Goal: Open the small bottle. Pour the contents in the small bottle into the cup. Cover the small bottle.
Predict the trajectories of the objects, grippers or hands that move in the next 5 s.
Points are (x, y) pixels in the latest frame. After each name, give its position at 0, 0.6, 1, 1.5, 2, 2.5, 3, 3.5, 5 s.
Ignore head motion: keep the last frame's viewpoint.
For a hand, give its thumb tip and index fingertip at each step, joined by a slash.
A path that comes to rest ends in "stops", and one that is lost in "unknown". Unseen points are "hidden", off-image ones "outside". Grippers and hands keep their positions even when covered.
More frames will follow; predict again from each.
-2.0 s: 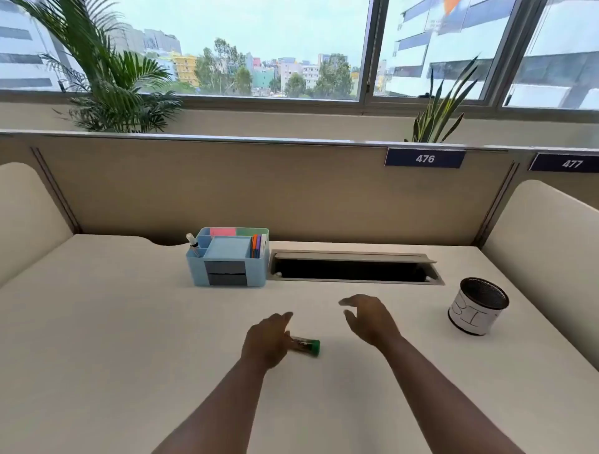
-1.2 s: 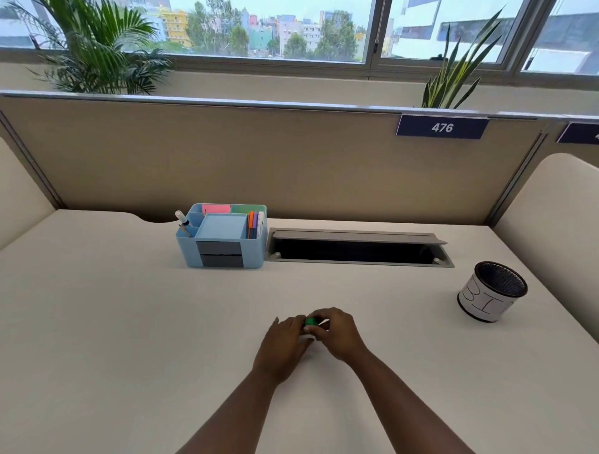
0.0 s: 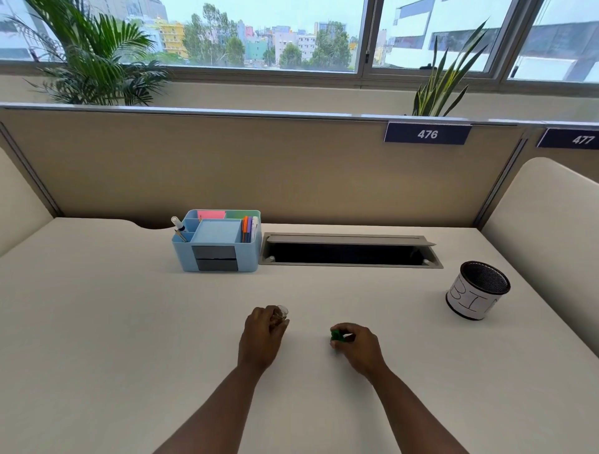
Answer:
small clear bottle: (280, 315) (314, 316) (382, 305) (492, 284) (512, 281) (514, 277) (424, 262) (343, 269) (328, 290)
green bottle cap: (337, 334) (337, 346) (337, 346) (337, 346) (337, 346) (337, 346) (338, 346) (339, 346) (341, 282)
left hand: (284, 320)/(281, 311) (321, 315)/(312, 304) (387, 304)/(378, 292) (438, 320)/(434, 289) (461, 315)/(479, 280) (468, 314)/(484, 279) (422, 264)/(419, 263) (342, 265)/(333, 260) (330, 289)/(334, 291)
right hand: (332, 345)/(331, 333) (357, 329)/(354, 317) (384, 314)/(373, 308) (491, 295)/(494, 293) (514, 290)/(521, 281) (519, 287)/(526, 273) (432, 278)/(429, 271) (341, 353)/(333, 328) (343, 293)/(339, 273)

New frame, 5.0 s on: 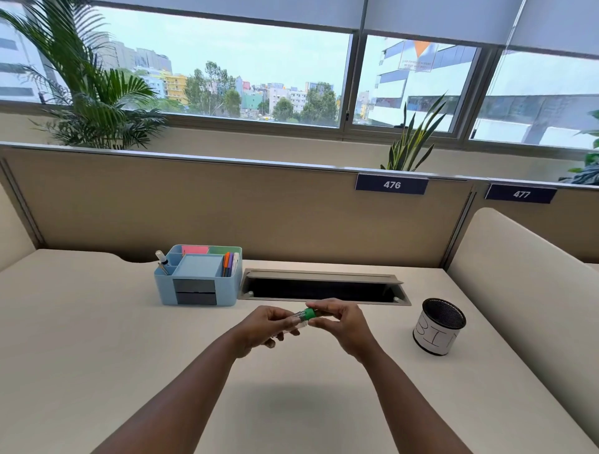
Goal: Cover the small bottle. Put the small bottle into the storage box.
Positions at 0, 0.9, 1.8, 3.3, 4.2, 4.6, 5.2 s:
small clear bottle: (296, 320) (294, 321) (294, 317) (266, 325) (199, 274) (174, 259) hidden
green bottle cap: (308, 314) (304, 317) (308, 316) (282, 319) (213, 269) (186, 255) (159, 267)
left hand: (298, 320)/(303, 323) (298, 325)/(303, 326) (303, 329)/(301, 313) (224, 329)/(204, 304) (163, 299)/(161, 275) (162, 288)/(161, 272) (163, 288)/(161, 277)
right hand: (310, 323)/(307, 305) (305, 320)/(304, 312) (309, 316)/(307, 314) (280, 321)/(283, 313) (208, 271)/(214, 263) (183, 257)/(188, 247) (169, 267)/(167, 259)

